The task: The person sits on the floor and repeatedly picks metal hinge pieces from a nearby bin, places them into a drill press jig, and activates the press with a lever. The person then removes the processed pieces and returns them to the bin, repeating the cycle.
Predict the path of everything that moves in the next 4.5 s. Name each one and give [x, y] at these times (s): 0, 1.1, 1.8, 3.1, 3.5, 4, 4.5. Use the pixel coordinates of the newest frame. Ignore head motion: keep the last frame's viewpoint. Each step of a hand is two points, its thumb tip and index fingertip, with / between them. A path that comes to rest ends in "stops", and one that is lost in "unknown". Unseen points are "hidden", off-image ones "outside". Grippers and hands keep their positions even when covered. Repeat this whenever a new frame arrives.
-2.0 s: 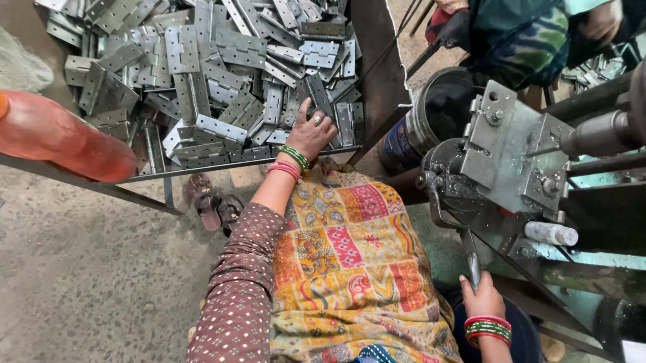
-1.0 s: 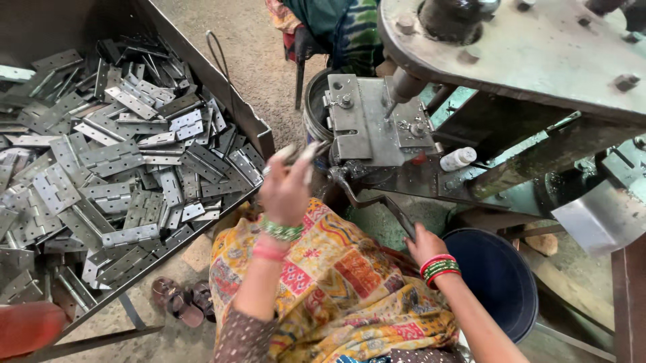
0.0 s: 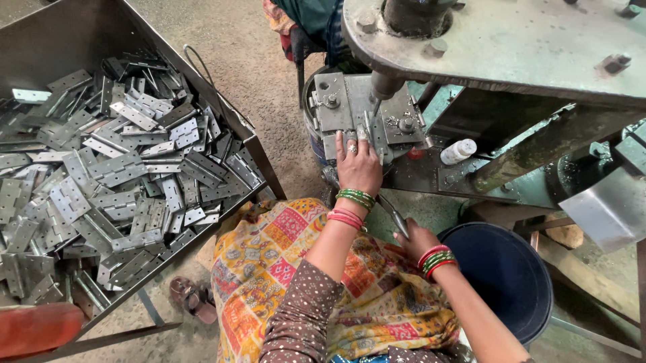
steel butt hinge: [365, 137] [362, 113] [362, 115] [362, 98] [363, 113] [382, 163] [354, 123]
left hand: [370, 151]/[364, 139] [364, 129]/[362, 127] [363, 137]/[361, 139] [362, 124]/[362, 126] [367, 142]/[363, 144] [379, 162]/[377, 151] [367, 127]/[364, 128]

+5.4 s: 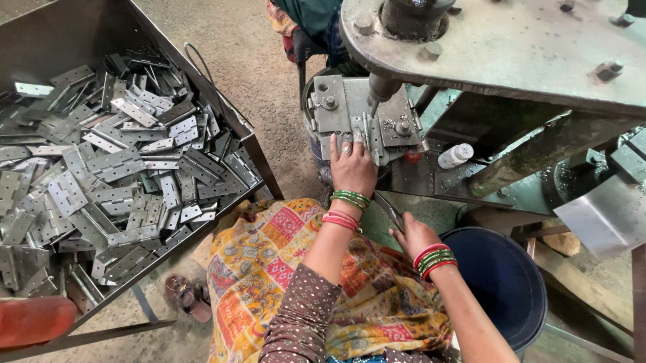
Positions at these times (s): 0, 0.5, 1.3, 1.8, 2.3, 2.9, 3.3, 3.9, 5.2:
metal press lever handle: [394, 216] [389, 222] [392, 223] [391, 219] [389, 226] [388, 220] [383, 225] [385, 226] [399, 213]
steel butt hinge: [366, 138] [361, 137] [362, 129] [361, 128] [360, 127] [358, 115] [359, 111] [359, 100] [357, 96]
steel butt hinge: [203, 166] [203, 166] [203, 166] [203, 166] [203, 166] [203, 166] [203, 166] [203, 166] [185, 160]
left hand: [368, 157]/[362, 148] [366, 154]/[362, 148] [369, 149]/[364, 146] [364, 145]/[358, 141] [364, 143]/[359, 138] [362, 136]/[358, 136] [361, 134]/[357, 129] [360, 134]/[360, 131] [194, 163]/[196, 159]
right hand: [392, 230]/[407, 224] [388, 234]/[400, 229] [391, 241]/[404, 238] [388, 234]/[400, 231] [387, 239]/[397, 230] [388, 233]/[400, 228] [382, 235]/[393, 230] [387, 237]/[397, 232] [396, 230]/[411, 226]

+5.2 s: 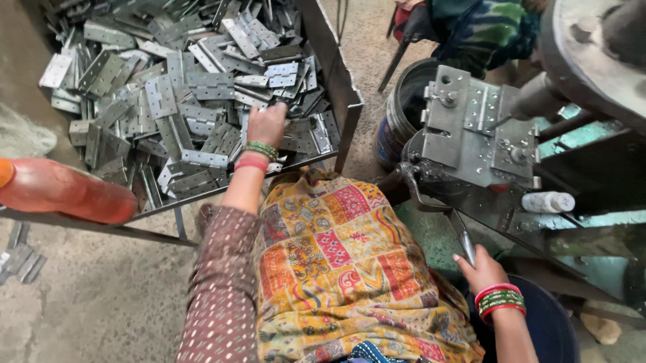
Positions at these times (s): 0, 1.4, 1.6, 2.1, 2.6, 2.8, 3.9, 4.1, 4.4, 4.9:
metal press lever handle: [464, 240] [462, 245] [461, 244] [460, 245] [454, 244] [441, 248] [453, 248] [445, 251] [448, 246] [437, 247]
steel butt hinge: [277, 107] [494, 156] [498, 158] [494, 169] [483, 155] [487, 154] [484, 129] stops
left hand: [279, 113]/[282, 110] [484, 171]/[484, 163] [498, 173]/[491, 160] [485, 190]/[487, 173] [468, 174]/[463, 160] [470, 173]/[466, 161] [468, 152]/[462, 148] [466, 151]/[460, 148] [467, 155]/[460, 152] [468, 161]/[461, 159]
right hand: [456, 255]/[472, 258] [455, 261]/[470, 260] [454, 261]/[468, 261] [451, 261]/[465, 259] [448, 261]/[464, 259] [438, 261]/[449, 258] [445, 266]/[458, 265] [436, 264]/[447, 265] [442, 262]/[454, 260] [434, 261]/[446, 257]

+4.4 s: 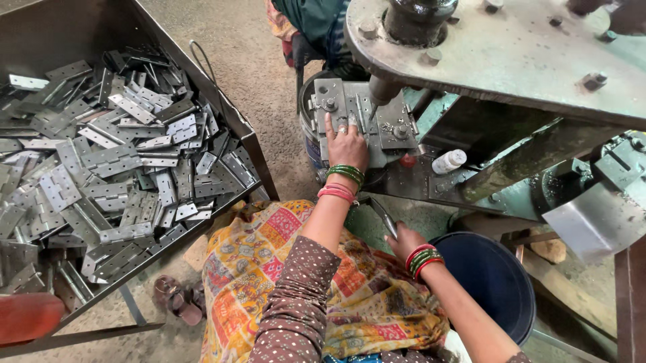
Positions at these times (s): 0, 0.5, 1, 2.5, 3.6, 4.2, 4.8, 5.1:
steel butt hinge: [359, 114] [358, 112] [359, 106] [345, 137] [361, 129] [364, 125] [363, 121] [362, 108]
left hand: [358, 137]/[356, 136] [360, 142]/[356, 142] [357, 134]/[355, 137] [360, 157]/[338, 141] [363, 152]/[359, 144] [365, 143]/[362, 139] [362, 142]/[358, 137] [362, 132]/[359, 131]

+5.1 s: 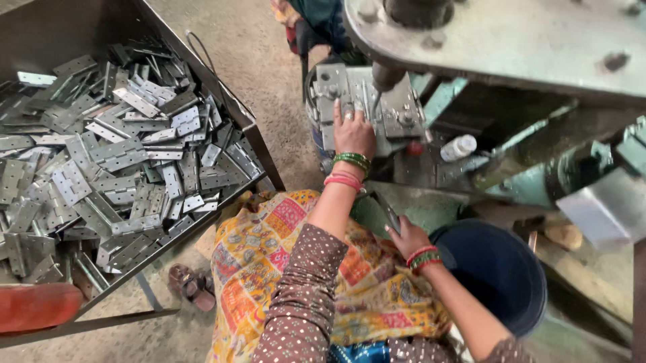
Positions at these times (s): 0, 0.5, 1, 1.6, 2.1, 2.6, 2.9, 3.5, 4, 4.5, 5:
metal press lever handle: [392, 217] [385, 219] [391, 214] [392, 215] [390, 213] [387, 219] [398, 206] [400, 205] [399, 204] [392, 207] [393, 211]
steel butt hinge: [364, 104] [359, 108] [362, 105] [361, 105] [357, 96] [365, 92] stops
steel butt hinge: [189, 172] [189, 172] [189, 172] [189, 172] [189, 172] [189, 172] [189, 172] [182, 170] [189, 163] [188, 173] [329, 142]
left hand: [364, 128]/[361, 127] [362, 135]/[358, 132] [366, 139]/[362, 137] [363, 129]/[360, 128] [358, 117]/[356, 121] [365, 119]/[364, 123] [317, 147]/[309, 133] [200, 175]/[180, 165] [199, 179]/[185, 169] [198, 178]/[188, 178] [333, 158]/[332, 150]
right hand: [385, 231]/[396, 228] [383, 233]/[396, 230] [386, 230]/[401, 228] [386, 229]/[402, 227] [387, 227]/[403, 224] [387, 233]/[398, 226] [399, 227]/[415, 222] [398, 224]/[413, 223] [396, 222]/[409, 221] [390, 224]/[405, 219] [390, 228]/[406, 223]

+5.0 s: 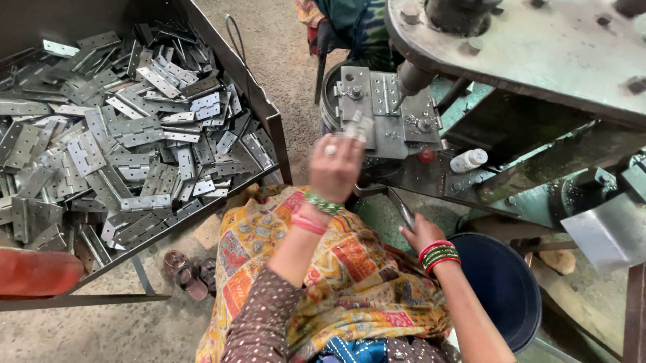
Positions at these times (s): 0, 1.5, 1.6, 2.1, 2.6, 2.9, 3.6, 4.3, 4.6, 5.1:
metal press lever handle: [405, 212] [397, 220] [399, 219] [399, 217] [406, 214] [403, 216] [396, 222] [398, 222] [406, 216] [407, 218]
steel butt hinge: [358, 131] [392, 123] [394, 122] [389, 113] [389, 109] [390, 99] [387, 107] [389, 99] [394, 141] [405, 127]
left hand: [357, 150]/[357, 141] [389, 146]/[386, 135] [390, 144]/[387, 137] [388, 132]/[385, 123] [386, 138]/[384, 134] [386, 131]/[384, 127] [385, 138]/[382, 136] [383, 124]/[382, 125] [392, 171]/[389, 162] [413, 140]/[409, 138]
right hand: [401, 228]/[416, 225] [396, 234]/[407, 231] [393, 234]/[405, 231] [399, 231]/[409, 229] [402, 235]/[418, 233] [399, 233]/[410, 231] [394, 238]/[407, 231] [397, 236]/[408, 230] [402, 227]/[416, 220] [402, 229]/[414, 221]

